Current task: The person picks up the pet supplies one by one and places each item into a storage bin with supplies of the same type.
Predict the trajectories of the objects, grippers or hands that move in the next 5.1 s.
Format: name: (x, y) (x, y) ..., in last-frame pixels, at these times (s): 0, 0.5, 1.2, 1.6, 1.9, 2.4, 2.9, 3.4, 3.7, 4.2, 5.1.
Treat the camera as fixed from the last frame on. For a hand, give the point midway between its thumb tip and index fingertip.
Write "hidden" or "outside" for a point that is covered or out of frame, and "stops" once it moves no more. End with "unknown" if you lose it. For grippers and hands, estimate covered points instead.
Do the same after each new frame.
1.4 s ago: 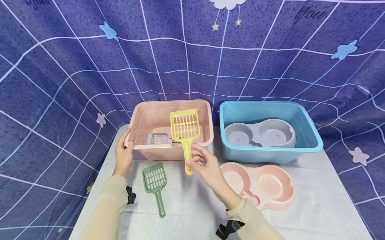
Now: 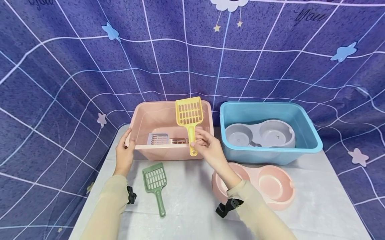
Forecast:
yellow litter scoop: (190, 119) (191, 118) (193, 114) (194, 112) (193, 111) (192, 110) (190, 112) (192, 113) (192, 114) (182, 136) (182, 136)
right hand: (190, 136) (190, 132) (193, 128) (193, 125) (193, 124) (192, 123) (190, 123) (192, 124) (192, 123) (193, 124) (191, 131)

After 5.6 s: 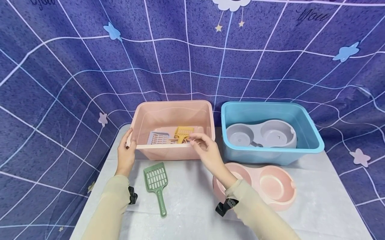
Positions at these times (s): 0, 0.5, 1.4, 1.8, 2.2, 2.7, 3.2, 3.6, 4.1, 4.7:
right hand: (186, 139) (181, 149) (175, 161) (171, 169) (168, 174) (166, 178) (164, 185) (162, 190) (161, 193) (159, 195)

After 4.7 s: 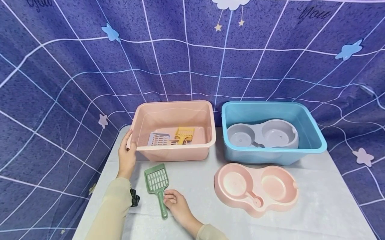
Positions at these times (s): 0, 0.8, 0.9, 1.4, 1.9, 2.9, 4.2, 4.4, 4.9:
green litter scoop: (158, 186) (159, 188) (159, 188) (159, 189) (162, 187) (169, 186) (171, 178) (172, 175) (173, 163)
right hand: (160, 196) (159, 198) (159, 198) (160, 199) (163, 197) (173, 197) (177, 191) (178, 188) (180, 177)

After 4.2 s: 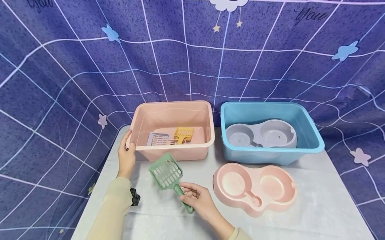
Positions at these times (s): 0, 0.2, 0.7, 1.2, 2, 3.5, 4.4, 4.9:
green litter scoop: (170, 177) (171, 175) (172, 162) (172, 146) (183, 133) (190, 117) (188, 115) (187, 117)
right hand: (176, 190) (177, 188) (179, 176) (178, 161) (187, 148) (192, 127) (190, 124) (187, 125)

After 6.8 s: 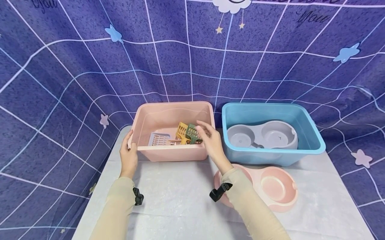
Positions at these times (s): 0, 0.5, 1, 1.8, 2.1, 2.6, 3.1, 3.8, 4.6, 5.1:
right hand: (193, 124) (196, 126) (202, 127) (211, 133) (216, 134) (227, 133) (237, 134) (251, 135) (265, 136) (274, 138)

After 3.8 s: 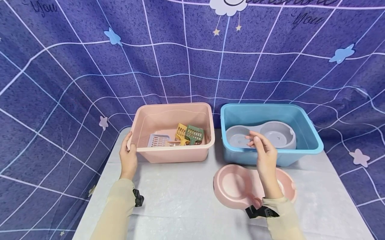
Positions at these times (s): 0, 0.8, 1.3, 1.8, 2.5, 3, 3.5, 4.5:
right hand: (249, 135) (263, 137) (272, 138) (281, 140) (301, 141) (313, 139) (319, 136) (315, 133)

